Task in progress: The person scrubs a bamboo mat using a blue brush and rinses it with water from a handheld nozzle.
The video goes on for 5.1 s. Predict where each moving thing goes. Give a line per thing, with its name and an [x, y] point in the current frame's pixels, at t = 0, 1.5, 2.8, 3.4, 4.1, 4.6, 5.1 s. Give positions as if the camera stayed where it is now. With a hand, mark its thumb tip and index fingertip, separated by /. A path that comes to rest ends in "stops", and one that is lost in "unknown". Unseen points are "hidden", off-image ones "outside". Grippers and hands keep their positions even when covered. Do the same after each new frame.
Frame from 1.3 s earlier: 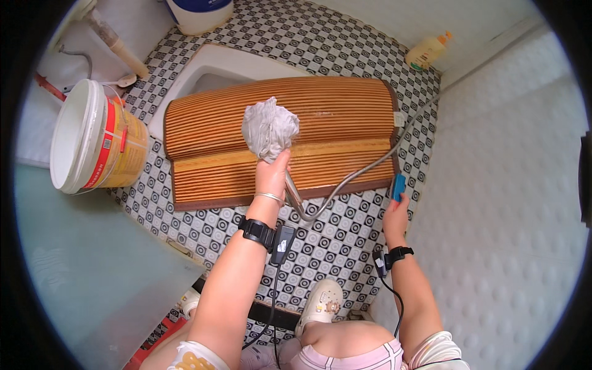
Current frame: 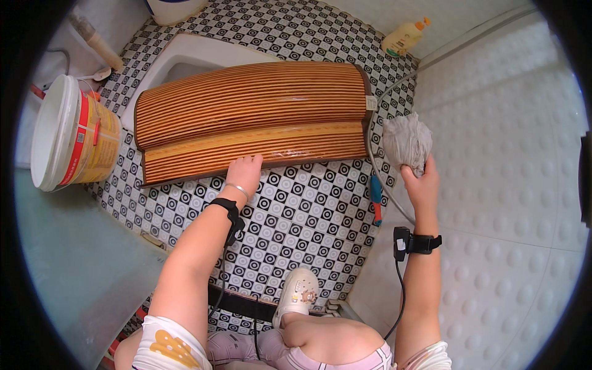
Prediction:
striped bamboo mat: [254, 120] [255, 142] [257, 150] [257, 138] [256, 131] [257, 159] [256, 160]
cloth-wrapped shower nozzle: [407, 146] [386, 143] [390, 139] [388, 138] [375, 141] [372, 146] [362, 129]
left hand: [254, 172]/[257, 164] [264, 204]/[266, 195] [274, 228]/[272, 208] [264, 178]/[258, 170] [269, 188]/[262, 173] [278, 218]/[270, 206] [279, 218]/[270, 194]
right hand: [407, 167]/[416, 152] [391, 163]/[409, 135] [391, 156]/[410, 135] [389, 155]/[407, 137] [378, 161]/[395, 137] [377, 166]/[392, 141] [362, 150]/[379, 125]

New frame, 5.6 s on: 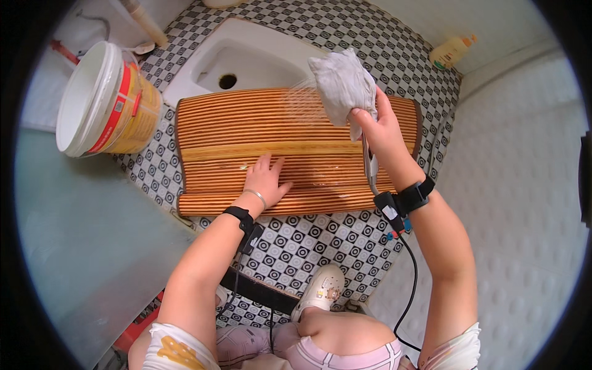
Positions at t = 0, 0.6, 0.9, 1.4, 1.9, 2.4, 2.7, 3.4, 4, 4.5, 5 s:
cloth-wrapped shower nozzle: [344, 91] [224, 96] [239, 96] [247, 112] [284, 123] [245, 127] [210, 131] [162, 133] [165, 153] [184, 141] [217, 107]
blue scrub brush: [400, 230] [400, 230] [400, 230] [400, 230] [405, 219] [385, 139] [252, 104] [202, 92] [169, 110] [225, 118] [244, 101]
left hand: [289, 183]/[280, 159] [219, 140]/[192, 128] [222, 134]/[216, 136] [257, 120]/[261, 119] [292, 135]/[293, 134] [244, 132]/[256, 131] [199, 138]/[215, 133] [154, 141]/[167, 137] [157, 158]/[172, 155] [176, 146]/[189, 143] [205, 112]/[219, 112]
right hand: [353, 110]/[365, 83] [234, 114]/[249, 79] [241, 116]/[258, 84] [350, 144]/[349, 122] [394, 220]/[418, 216] [385, 154]/[391, 141] [274, 131]/[271, 115] [224, 115]/[216, 105] [196, 118]/[187, 115] [255, 141]/[246, 128] [259, 120]/[254, 109]

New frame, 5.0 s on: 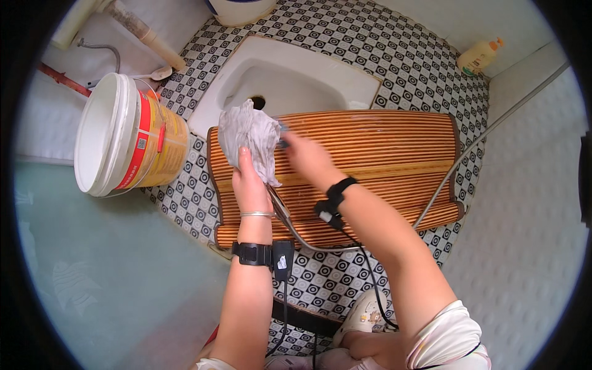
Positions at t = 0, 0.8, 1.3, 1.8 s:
cloth-wrapped shower nozzle: [250, 141] [357, 140] [394, 138] [423, 114]
blue scrub brush: [282, 138] [448, 139] [457, 134] [460, 124]
left hand: [238, 149]/[252, 144] [355, 146]/[359, 146] [393, 143]/[390, 143] [425, 121]/[416, 121]
right hand: [295, 148]/[288, 137] [434, 145]/[439, 136] [439, 143]/[443, 133] [442, 131]/[447, 121]

